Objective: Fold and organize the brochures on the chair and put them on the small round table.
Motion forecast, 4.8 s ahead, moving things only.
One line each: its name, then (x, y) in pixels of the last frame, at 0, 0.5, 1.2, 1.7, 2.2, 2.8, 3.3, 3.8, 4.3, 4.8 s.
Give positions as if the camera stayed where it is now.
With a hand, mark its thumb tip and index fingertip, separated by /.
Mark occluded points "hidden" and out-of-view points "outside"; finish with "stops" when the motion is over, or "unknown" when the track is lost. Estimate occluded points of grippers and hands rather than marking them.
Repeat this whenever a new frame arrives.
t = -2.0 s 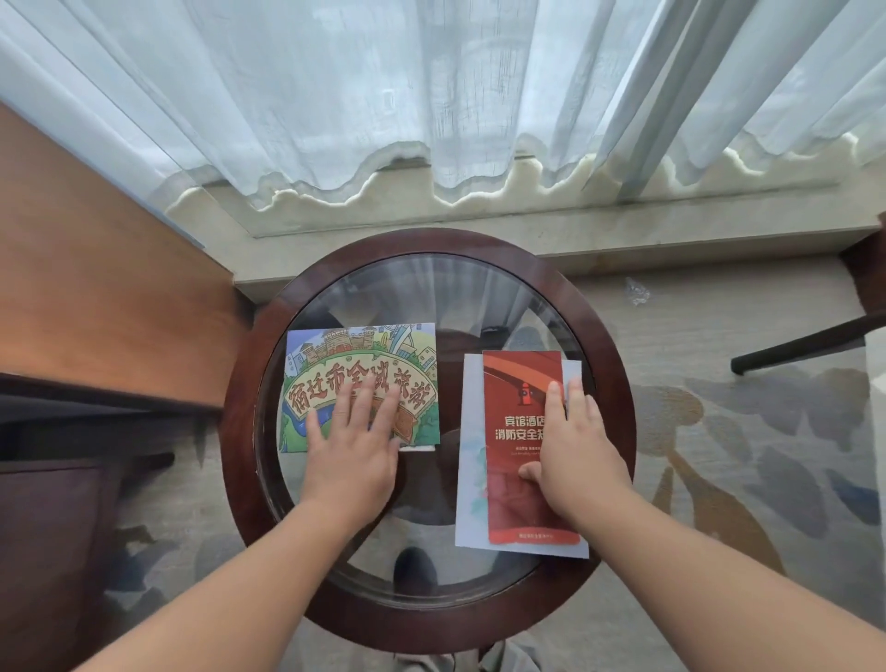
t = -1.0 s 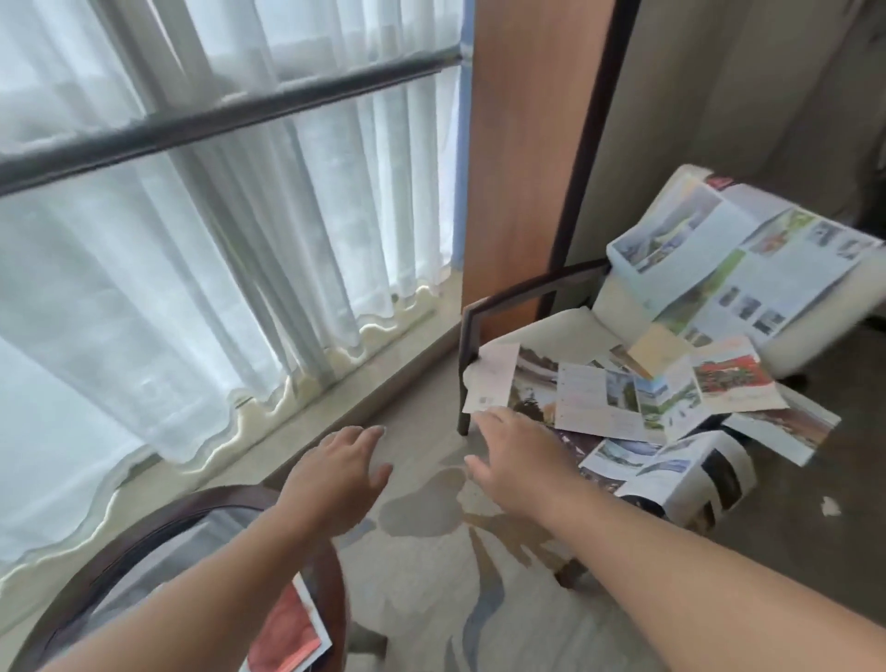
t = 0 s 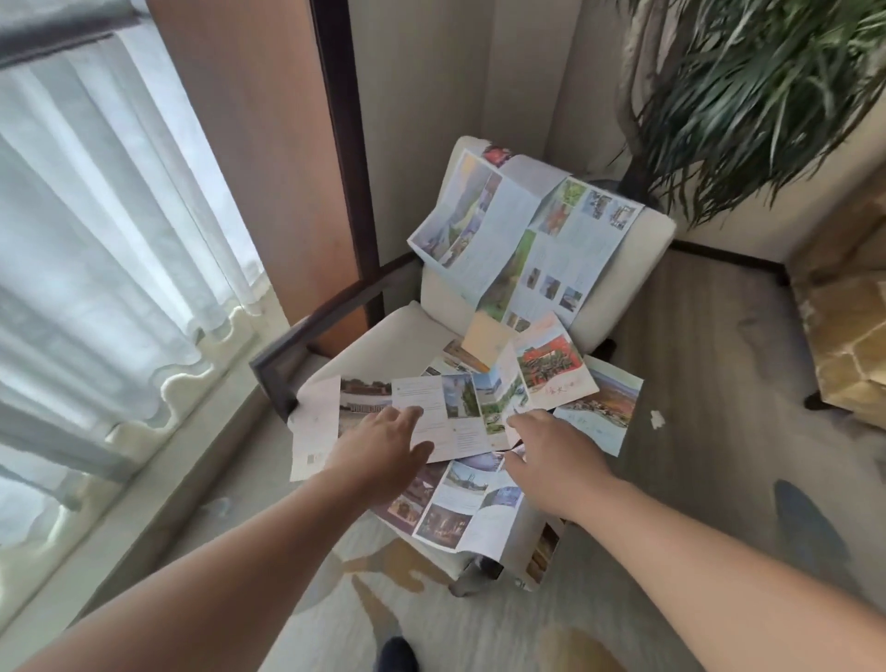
peach brochure with red monument cover: (450, 403) (450, 403) (453, 413) (482, 362) (444, 334) (389, 340) (310, 363) (188, 500) outside outside
left hand: (431, 435)/(419, 401) (499, 403)/(483, 380) (503, 410)/(487, 396) (486, 323)/(487, 347) (449, 288)/(455, 286) (378, 316)/(386, 307) (250, 363)/(207, 349) (52, 552)/(39, 524) outside outside
right hand: (507, 443)/(506, 420) (566, 387)/(564, 375) (571, 368)/(582, 363) (535, 336)/(531, 339) (482, 291)/(473, 295) (421, 286)/(411, 278) (317, 320)/(295, 316) (144, 456)/(122, 473) outside outside

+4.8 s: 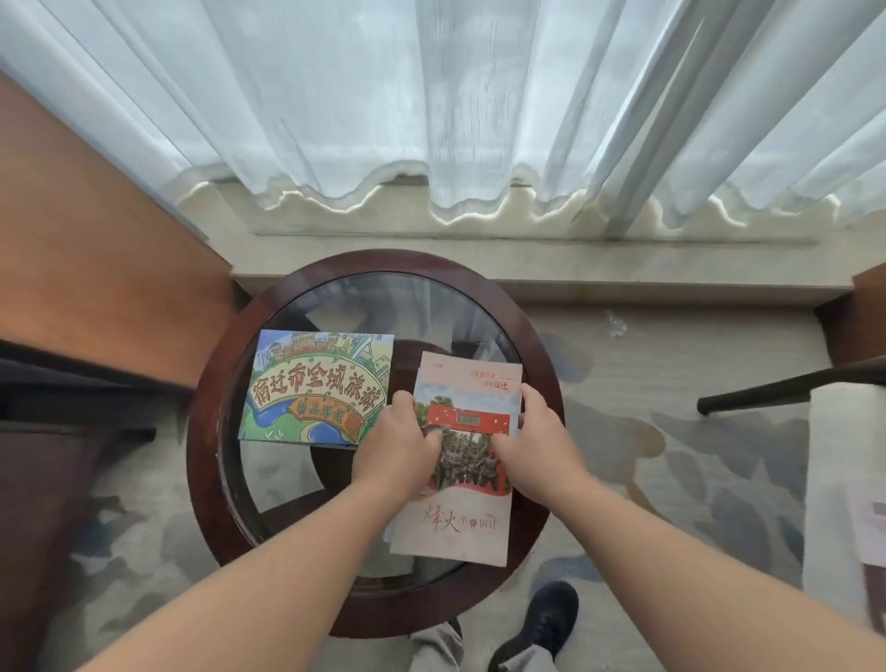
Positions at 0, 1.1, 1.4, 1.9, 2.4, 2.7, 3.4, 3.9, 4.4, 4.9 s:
brochure with brown wine jar cover: (869, 540) (869, 540) (869, 540) (869, 540) (869, 540) (869, 540) (806, 633) (852, 641) outside (772, 629)
left hand: (437, 421)/(417, 413) (489, 471)/(475, 416) (483, 540)/(466, 467) (535, 514)/(529, 453) outside outside outside outside outside outside
right hand: (494, 429)/(500, 389) (491, 463)/(500, 377) (490, 463)/(501, 377) (577, 476)/(606, 405) outside outside outside outside outside outside

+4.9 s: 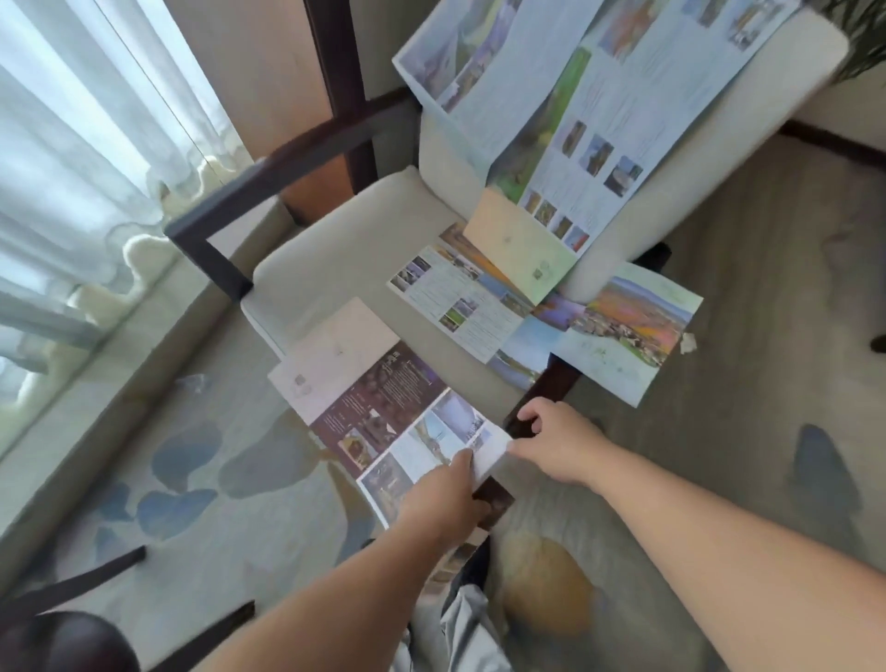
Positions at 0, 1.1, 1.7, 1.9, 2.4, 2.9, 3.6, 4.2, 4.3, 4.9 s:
brochure with brown wine jar cover: (415, 443) (476, 376) (383, 260) (398, 257) (396, 258) (361, 263) (37, 504) outside outside outside
left hand: (481, 499)/(469, 455) (404, 237)/(362, 222) (303, 122)/(330, 139) (317, 143)/(280, 128) (299, 132)/(319, 117) (299, 157)/(294, 156) outside outside outside outside
right hand: (503, 441)/(518, 416) (518, 228)/(516, 235) (411, 158)/(402, 179) (431, 143)/(411, 132) (384, 131)/(403, 104) (400, 140)/(365, 97) outside outside outside outside

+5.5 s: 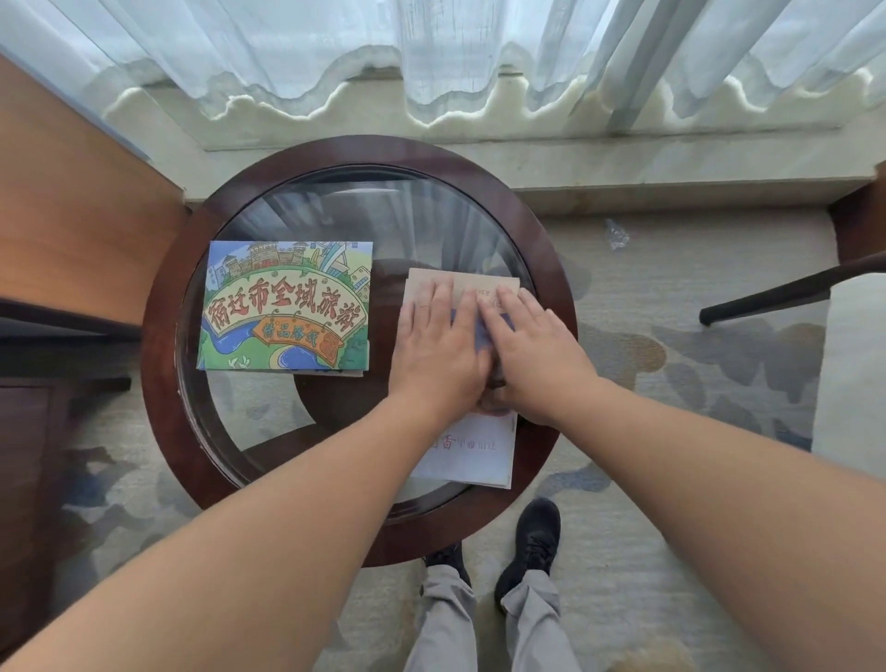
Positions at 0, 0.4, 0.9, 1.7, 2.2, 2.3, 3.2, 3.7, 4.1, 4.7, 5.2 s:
left hand: (485, 334)/(465, 281) (478, 424)/(459, 363) (497, 443)/(481, 378) outside outside outside unknown
right hand: (481, 385)/(485, 288) (480, 391)/(486, 290) (556, 428)/(587, 342) outside outside outside unknown

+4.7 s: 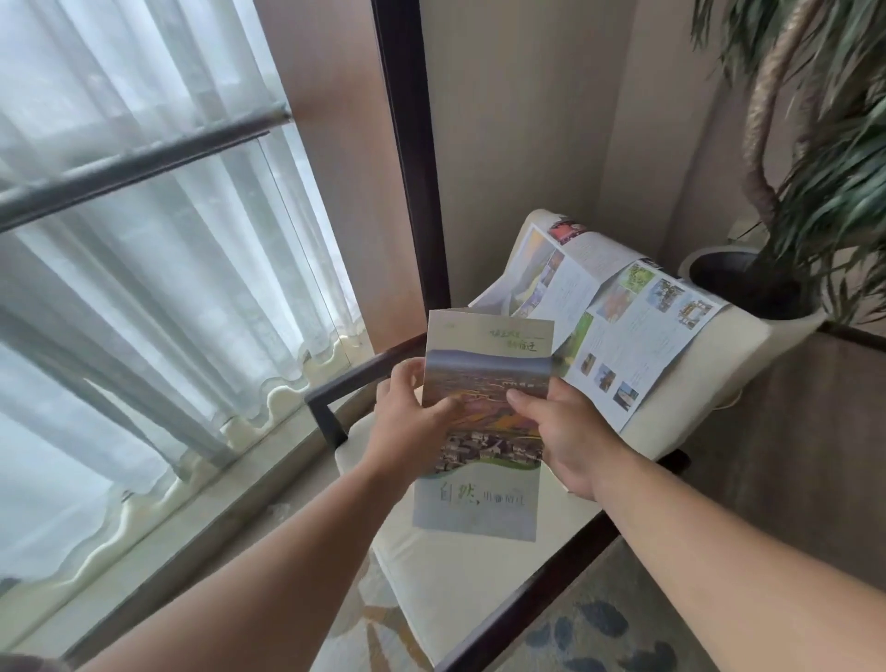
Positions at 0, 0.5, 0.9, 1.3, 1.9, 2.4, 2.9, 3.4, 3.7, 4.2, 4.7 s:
green brochure with colorful fields cover: (483, 424) (309, 482) outside outside outside outside outside outside outside hidden hidden
left hand: (469, 397)/(444, 366) (212, 487)/(206, 470) outside outside outside outside outside outside (178, 602)/(173, 549) (487, 459)/(478, 407) (553, 352)/(549, 310)
right hand: (505, 391)/(495, 368) (288, 447)/(275, 450) outside outside outside outside outside outside/(49, 665) (199, 593)/(233, 564) (533, 462)/(548, 443) (614, 329)/(630, 319)

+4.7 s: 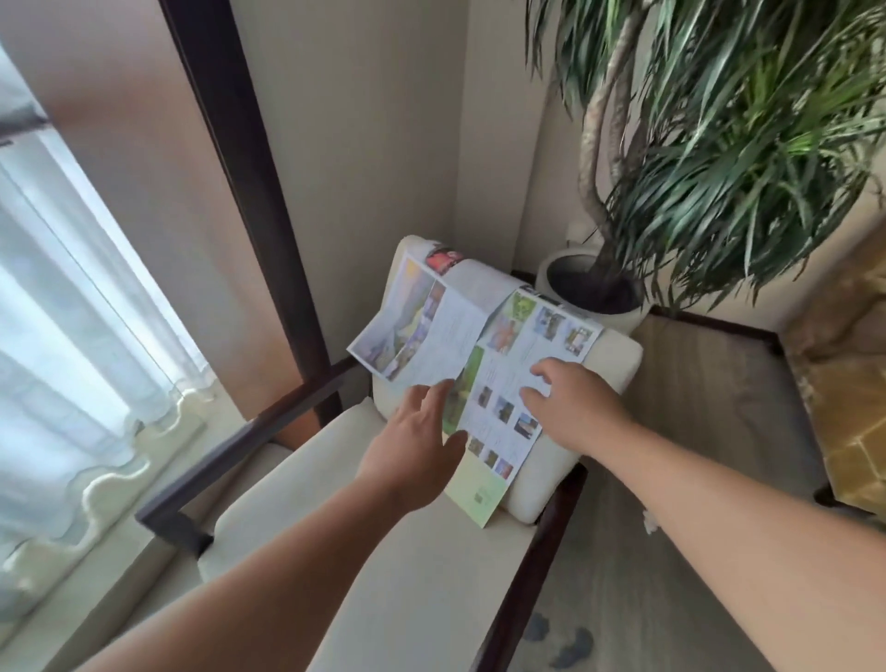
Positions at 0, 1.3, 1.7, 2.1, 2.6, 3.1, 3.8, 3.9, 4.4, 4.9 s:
teal brochure with horse statue cover: (426, 321) (420, 295) (375, 316) (363, 335) (291, 288) (274, 314) (266, 339) (264, 344) (257, 346) (279, 354)
left hand: (464, 424)/(450, 372) (419, 306)/(413, 282) (321, 325)/(324, 285) (279, 348)/(284, 309) (239, 275)/(286, 291) (228, 315)/(239, 305) (224, 362)/(235, 316) (219, 368)/(226, 324) (210, 339)/(215, 322) (224, 337)/(230, 316)
right hand: (521, 383)/(531, 365) (422, 295)/(420, 303) (473, 280)/(460, 279) (432, 266)/(422, 269) (292, 301)/(272, 292) (294, 280)/(304, 291) (261, 306)/(255, 315) (271, 304)/(264, 305) (271, 302)/(248, 293) (268, 306)/(261, 273)

